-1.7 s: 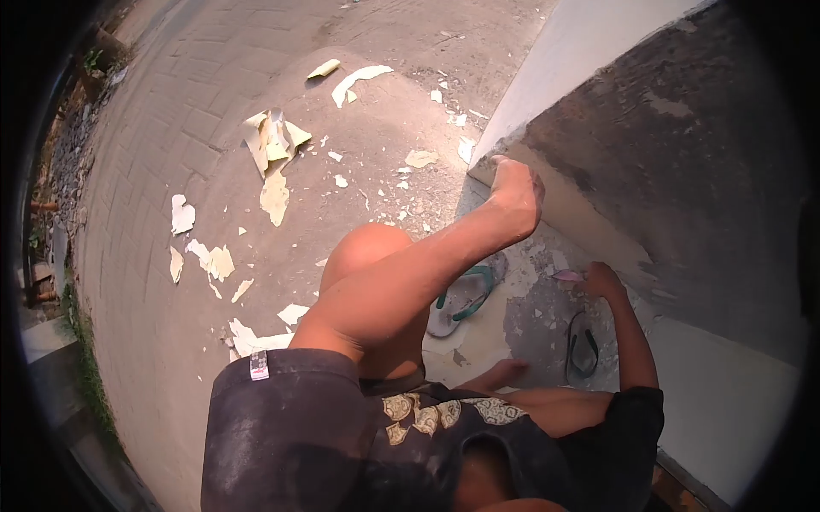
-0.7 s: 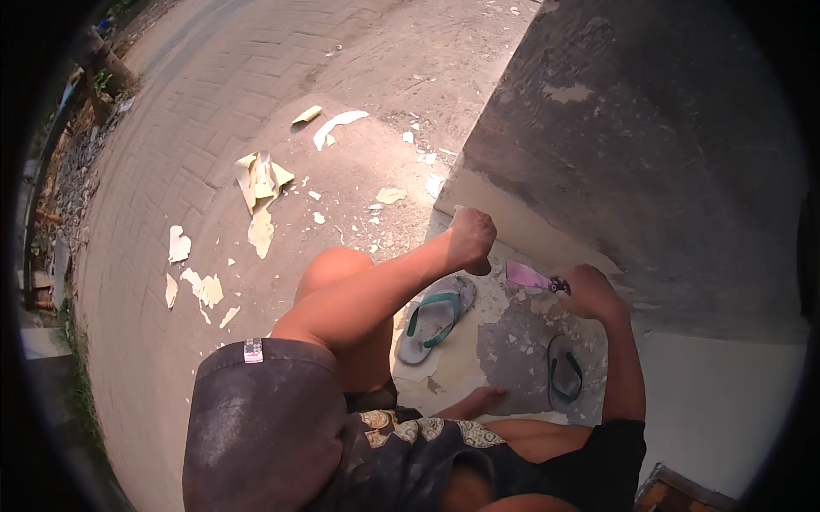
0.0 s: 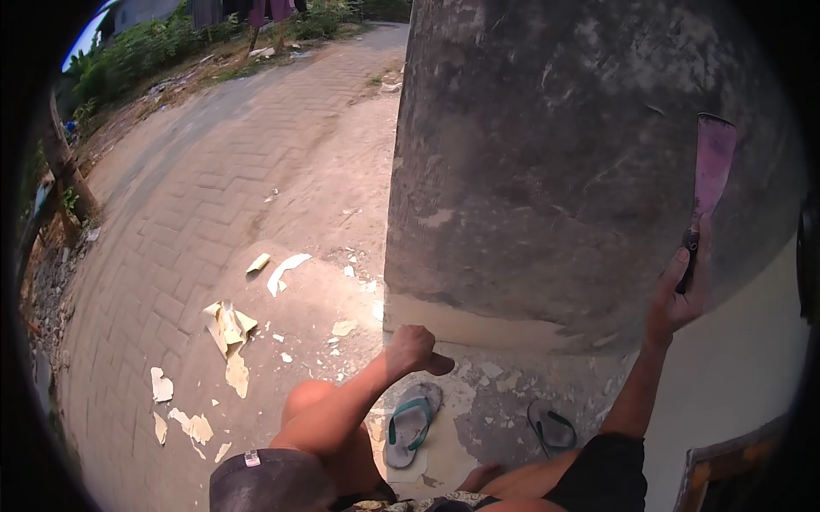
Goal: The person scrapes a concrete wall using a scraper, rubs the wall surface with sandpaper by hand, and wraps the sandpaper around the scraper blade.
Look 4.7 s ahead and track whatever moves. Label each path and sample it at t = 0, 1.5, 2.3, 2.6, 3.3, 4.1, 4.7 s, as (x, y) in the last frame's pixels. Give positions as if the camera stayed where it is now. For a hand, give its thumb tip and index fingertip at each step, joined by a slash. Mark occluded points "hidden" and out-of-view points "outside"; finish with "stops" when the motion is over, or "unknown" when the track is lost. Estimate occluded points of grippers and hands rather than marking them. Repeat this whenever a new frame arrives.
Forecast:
pink-bladed scraper with black handle: (703, 205) (645, 185) (642, 181) (644, 181) (634, 193) (631, 206) (629, 202)
left hand: (432, 374)/(422, 347) (417, 356)/(410, 347) (424, 359)/(412, 347) (429, 356)/(432, 332) (428, 365)/(417, 353) (423, 358)/(420, 353) (422, 361)/(413, 355)
right hand: (692, 250)/(709, 220) (611, 230)/(642, 186) (599, 227)/(638, 184) (602, 229)/(642, 185) (596, 224)/(635, 190) (599, 221)/(634, 187) (591, 223)/(631, 188)

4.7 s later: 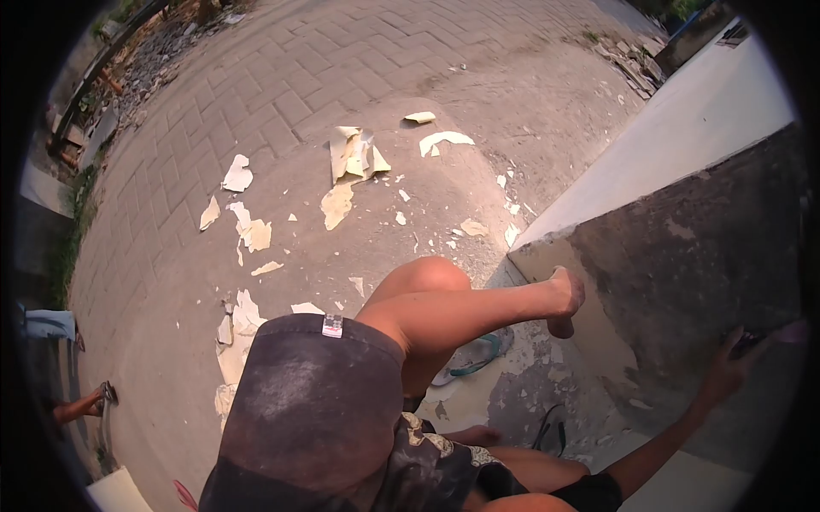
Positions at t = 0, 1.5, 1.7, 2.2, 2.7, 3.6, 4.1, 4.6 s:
pink-bladed scraper with black handle: (765, 339) (765, 338) (764, 337) (766, 338) (765, 338) (763, 338) (742, 321) (218, 308)
left hand: (563, 320)/(555, 308) (563, 326)/(554, 309) (563, 324)/(552, 309) (562, 321)/(553, 307) (563, 320)/(552, 306) (562, 322)/(552, 307) (559, 321)/(556, 306) (548, 306)/(545, 294)
right hand: (742, 328)/(771, 331) (743, 326)/(773, 328) (743, 327)/(774, 329) (743, 327)/(773, 330) (742, 328)/(770, 330) (743, 327)/(773, 330) (709, 317)/(744, 298) (328, 301)/(249, 282)

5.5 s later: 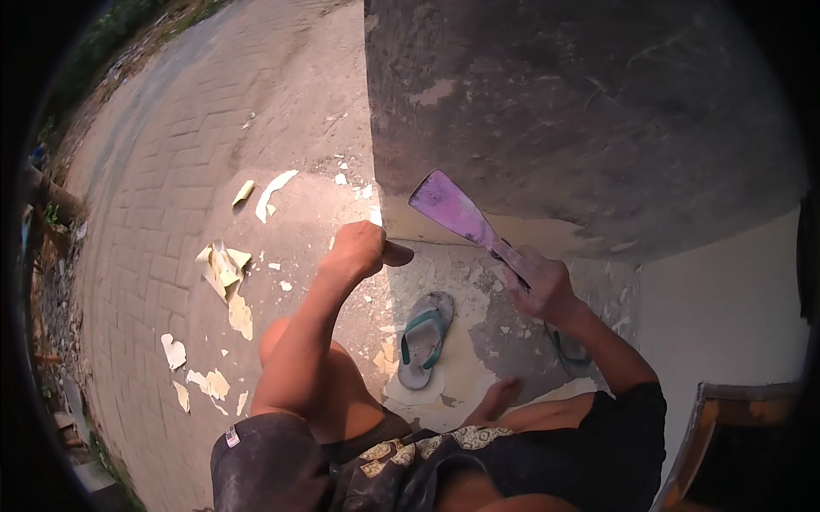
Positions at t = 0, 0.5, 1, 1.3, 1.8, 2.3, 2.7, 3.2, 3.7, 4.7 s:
pink-bladed scraper with black handle: (477, 230) (396, 174) (425, 189) (424, 192) (422, 194) (426, 189) (425, 184) (436, 199) (449, 157) (452, 183)
left hand: (368, 252)/(373, 249) (434, 234)/(432, 220) (365, 245)/(365, 240) (364, 248)/(365, 245) (368, 250)/(369, 247) (371, 254)/(371, 252) (372, 256)/(374, 254) (372, 254)/(373, 252) (376, 256)/(376, 256) (378, 260)/(380, 257)
right hand: (513, 272)/(504, 241) (405, 207)/(382, 187) (418, 193)/(456, 152) (413, 194)/(450, 155) (415, 189)/(447, 150) (414, 192)/(449, 150) (415, 184)/(452, 143) (425, 200)/(462, 163) (430, 166)/(476, 126) (442, 186)/(482, 141)

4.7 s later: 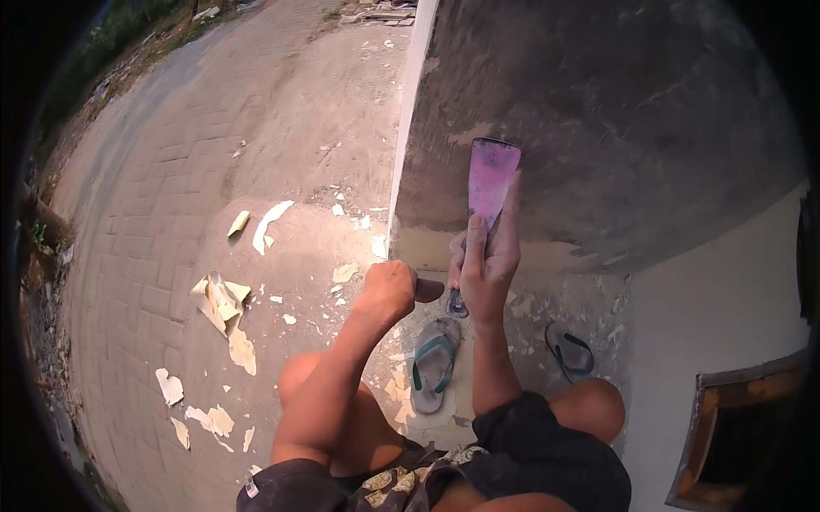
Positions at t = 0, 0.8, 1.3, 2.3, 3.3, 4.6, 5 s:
pink-bladed scraper with black handle: (483, 218) (496, 199) (497, 173) (528, 324) stops
folded reddish-brown sandpaper: (427, 289) (429, 292) (429, 289) (466, 302) (450, 296) (641, 283) (653, 259)
left hand: (400, 291)/(401, 288) (405, 291)/(404, 289) (410, 289)/(407, 288) (460, 303)/(452, 290) (440, 302)/(454, 271) (509, 330)/(519, 305) (493, 329)/(501, 301)
right hand: (481, 221)/(513, 180) (489, 215)/(523, 172) (495, 180)/(536, 138) (526, 314)/(542, 324) (635, 161)/(652, 160) (641, 274)/(640, 274) (652, 252)/(653, 254)

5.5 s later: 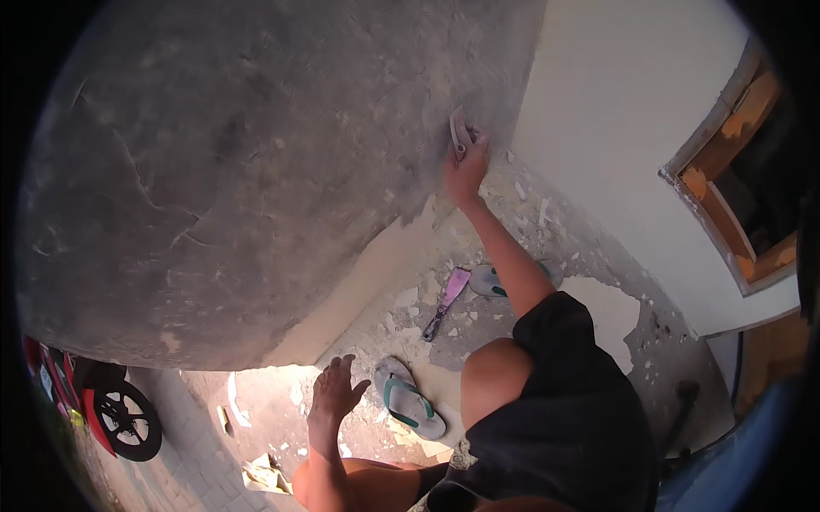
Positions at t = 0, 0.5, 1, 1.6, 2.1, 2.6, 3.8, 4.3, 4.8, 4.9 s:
pink-bladed scraper with black handle: (446, 302) (446, 302) (446, 302) (446, 302) (446, 302) (447, 301) (258, 398) (245, 370) (251, 364) (248, 364)
folded reddish-brown sandpaper: (460, 136) (471, 129) (486, 128) (448, 324) (376, 378) (327, 419) (264, 434) (246, 454) (248, 430) (246, 433)
left hand: (369, 384)/(353, 357) (375, 377)/(360, 350) (390, 370)/(376, 345) (408, 333)/(397, 336) (371, 375)/(367, 351) (319, 368)/(309, 364) (228, 395)/(231, 389) (191, 406)/(211, 393) (201, 375)/(217, 381) (195, 376)/(214, 384)
right hand: (458, 146)/(462, 114) (470, 136)/(475, 115) (485, 129)/(490, 119) (451, 335)/(448, 322) (410, 357)/(406, 348) (426, 328)/(430, 322) (259, 460)/(255, 452) (233, 412)/(224, 400) (231, 406)/(224, 392) (229, 405)/(223, 392)

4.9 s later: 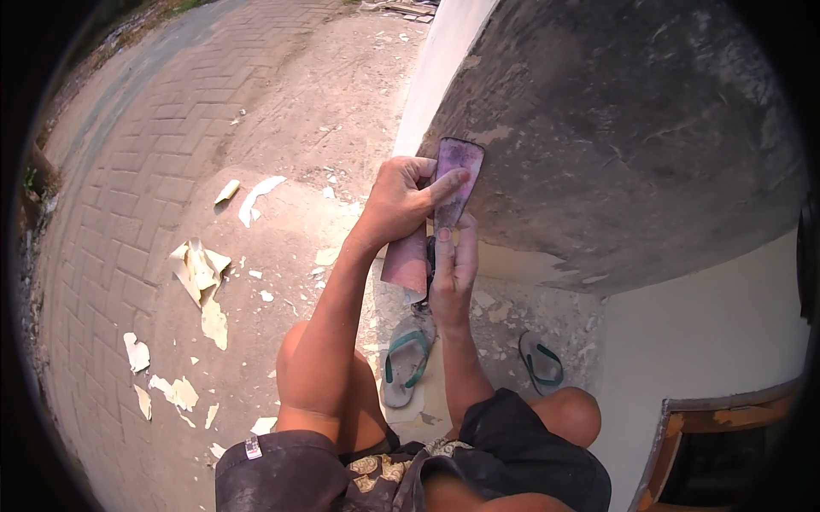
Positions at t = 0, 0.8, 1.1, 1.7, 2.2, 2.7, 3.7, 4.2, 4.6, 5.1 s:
pink-bladed scraper with black handle: (447, 218) (457, 222) (456, 222) (463, 217) (459, 219) (463, 219) (439, 237) (379, 324) (383, 329) (383, 329)
folded reddish-brown sandpaper: (405, 260) (420, 264) (417, 263) (430, 259) (428, 261) (433, 260) (375, 237) (343, 245) (392, 259) (613, 251)
left hand: (464, 177)/(446, 199) (472, 181)/(456, 203) (470, 181)/(454, 202) (481, 172)/(469, 195) (475, 176)/(465, 193) (482, 169)/(471, 191) (414, 140)/(398, 173) (372, 168)/(354, 170) (423, 197)/(403, 196) (355, 122)/(350, 123)
right hand: (448, 229)/(444, 212) (461, 234)/(456, 215) (457, 236)/(453, 218) (465, 226)/(463, 206) (460, 229)/(457, 211) (465, 227)/(464, 206) (437, 257)/(459, 212) (376, 324)/(372, 308) (411, 314)/(365, 277) (608, 262)/(612, 225)

